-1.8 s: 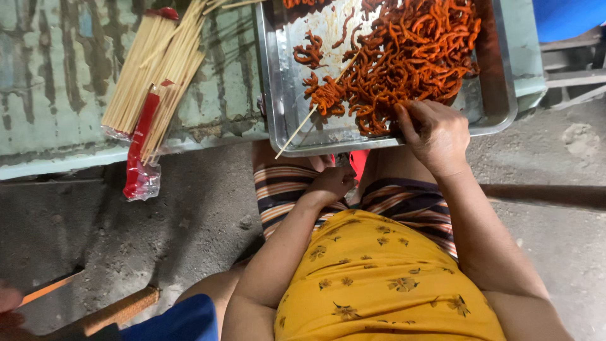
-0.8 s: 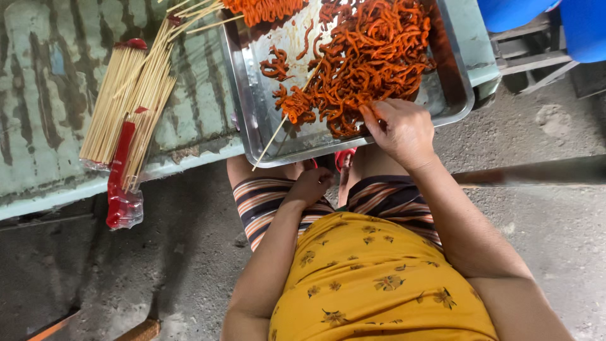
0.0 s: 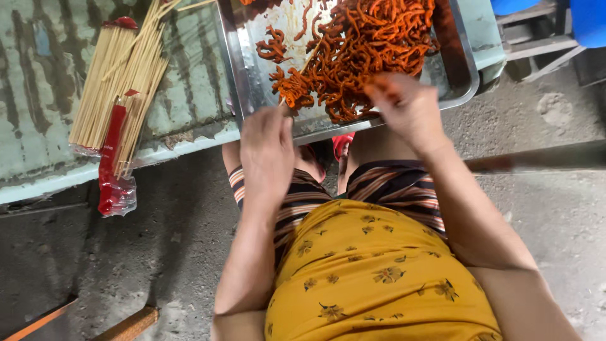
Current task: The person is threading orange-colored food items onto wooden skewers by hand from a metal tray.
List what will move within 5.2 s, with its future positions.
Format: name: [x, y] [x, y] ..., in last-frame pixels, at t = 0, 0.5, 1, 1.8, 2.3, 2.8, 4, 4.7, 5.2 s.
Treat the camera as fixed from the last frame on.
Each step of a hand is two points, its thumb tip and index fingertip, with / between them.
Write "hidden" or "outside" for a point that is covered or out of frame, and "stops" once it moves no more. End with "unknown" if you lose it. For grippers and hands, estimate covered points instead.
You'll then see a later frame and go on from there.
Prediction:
wooden skewer threaded with orange food: [293, 90] [281, 81] [283, 89] [300, 154] [302, 102] [290, 94] [310, 110] [313, 115] [308, 120]
long orange food strand: hidden hidden hidden hidden hidden [358, 81] [364, 63] [367, 70] [364, 75]
left hand: [289, 122]/[285, 110] [261, 121]/[261, 113] [262, 129]/[260, 122] [270, 192]/[268, 184] [274, 143]/[270, 135] [263, 138]/[260, 131] [279, 148]/[271, 142] [279, 151]/[273, 143] [270, 150]/[268, 144]
right hand: [370, 89]/[374, 83] [392, 69]/[393, 59] [394, 77]/[395, 65] [419, 120]/[417, 109] [399, 91]/[402, 83] [365, 88]/[357, 77] [372, 59]/[369, 36] [377, 57]/[363, 53] [372, 63]/[363, 57]

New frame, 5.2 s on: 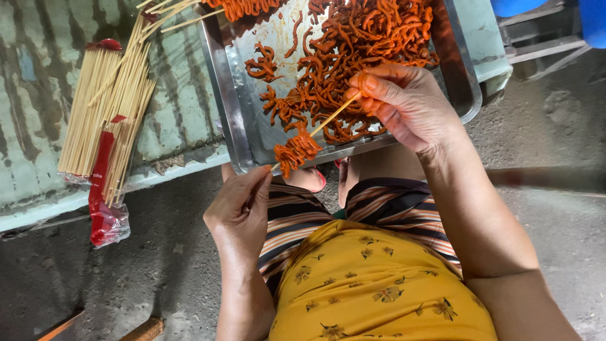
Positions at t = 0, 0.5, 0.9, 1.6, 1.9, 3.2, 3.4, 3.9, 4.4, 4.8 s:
wooden skewer threaded with orange food: [307, 139] [305, 137] [304, 140] [307, 130] [307, 138] [299, 155] [304, 159] [316, 159] [316, 161] [311, 155]
long orange food strand: [365, 93] [364, 93] [362, 98] hidden hidden [360, 113] [361, 110] [362, 116] [361, 118] [358, 112]
rectangular metal tray: [333, 54] [333, 54] [333, 54] [333, 54] [331, 69] [340, 88] stops
left hand: [267, 176]/[264, 170] [266, 176]/[264, 169] [266, 180]/[263, 171] [279, 161]/[277, 160] [278, 171]/[274, 171] [268, 193]/[264, 187] [274, 192]/[270, 188] [280, 192]/[276, 189] [280, 195]/[276, 189] [276, 191]/[271, 185]
right hand: [373, 81]/[364, 73] [375, 81]/[364, 72] [370, 86]/[360, 77] [366, 111]/[371, 98] [367, 157]/[378, 153] [396, 123]/[395, 113] [398, 109]/[398, 99] [385, 110]/[382, 101] [380, 117]/[377, 103] [382, 112]/[369, 98]

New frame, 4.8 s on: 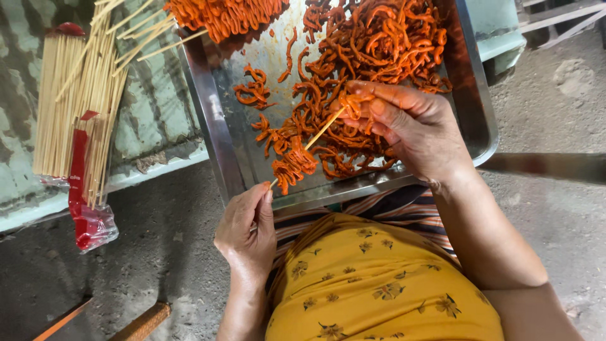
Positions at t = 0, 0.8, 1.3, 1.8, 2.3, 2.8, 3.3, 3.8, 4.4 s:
wooden skewer threaded with orange food: [304, 152] [313, 155] [323, 148] [304, 145] [317, 151] [315, 152] [313, 152] [315, 152] [315, 147]
long orange food strand: [353, 104] [362, 113] [351, 120] [345, 111] [357, 114] [356, 120] [351, 118] [352, 117] [346, 114]
left hand: [269, 192]/[263, 186] [272, 197]/[270, 188] [286, 192]/[281, 185] [269, 188]/[262, 183] [279, 191]/[273, 186] stops
right hand: [380, 104]/[365, 87] [373, 113]/[375, 100] [362, 118]/[360, 97] [394, 111]/[400, 96] [387, 98]/[382, 88] [383, 101]/[379, 92] [384, 98]/[376, 86] [377, 105]/[378, 90] [370, 114]/[370, 92]

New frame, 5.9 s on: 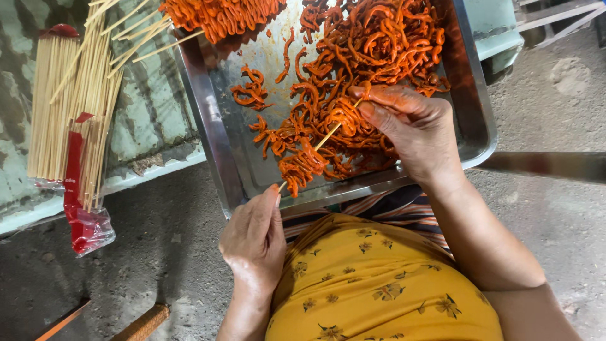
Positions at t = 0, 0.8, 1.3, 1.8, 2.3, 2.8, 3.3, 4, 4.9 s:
long orange food strand: [346, 116] [346, 128] [345, 128] [347, 123] [349, 131] [343, 113] [351, 120] [350, 118] [358, 124]
left hand: [276, 201]/[272, 190] [267, 191]/[262, 185] [263, 193]/[258, 186] [266, 192]/[259, 187] [269, 201]/[264, 190] [272, 192]/[266, 186] [277, 195]/[272, 189] [275, 196]/[268, 191] [271, 202]/[265, 191]
right hand: [366, 113]/[365, 94] [382, 106]/[371, 111] [375, 111]/[370, 99] [377, 110]/[377, 96] [368, 125]/[367, 111] [391, 108]/[380, 126] [387, 97]/[387, 90] [384, 108]/[382, 96] [393, 124]/[387, 104]

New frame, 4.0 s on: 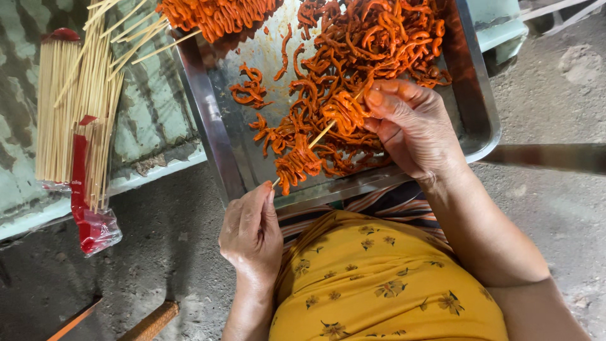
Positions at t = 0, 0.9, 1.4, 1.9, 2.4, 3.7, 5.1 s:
left hand: [272, 191]/[265, 187] [267, 197]/[261, 186] [267, 192]/[261, 187] [263, 192]/[257, 187] [269, 195]/[262, 189] [263, 197]/[257, 191] [261, 197]/[257, 191]
right hand: [381, 100]/[379, 88] [390, 117]/[384, 96] [370, 108]/[373, 88] [376, 103]/[375, 86] [372, 104]/[374, 87] [389, 78]/[391, 77] [372, 104]/[367, 88]

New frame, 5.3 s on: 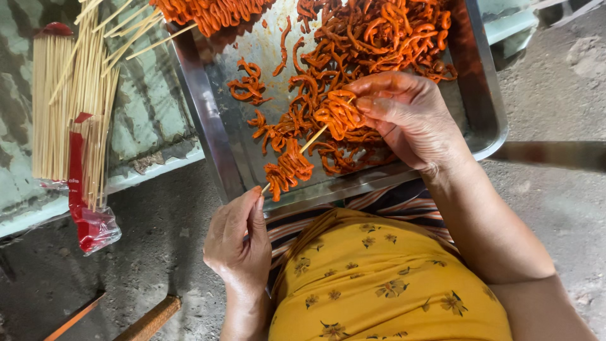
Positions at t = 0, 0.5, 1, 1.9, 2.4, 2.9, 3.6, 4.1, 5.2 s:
wooden skewer threaded with orange food: [304, 149] [300, 148] [312, 148] [311, 138] [308, 131] [312, 129] [316, 121] [315, 118] [257, 103]
long orange food strand: [341, 113] [337, 111] [351, 113] [331, 113] [314, 123] [317, 118] [322, 112] [320, 111] [261, 90]
left hand: [261, 197]/[255, 191] [260, 198]/[254, 191] [272, 198]/[264, 190] [271, 193]/[264, 181] [275, 183]/[264, 174] [276, 180]/[269, 172] [281, 175]/[274, 167] [284, 178]/[280, 167] [242, 163]/[239, 157]
right hand: [371, 103]/[366, 85] [366, 110]/[366, 91] [376, 102]/[374, 85] [350, 103]/[340, 98] [336, 122]/[332, 119] [318, 131]/[317, 111] [311, 143]/[306, 117] [307, 143]/[303, 118] [381, 126]/[388, 103]

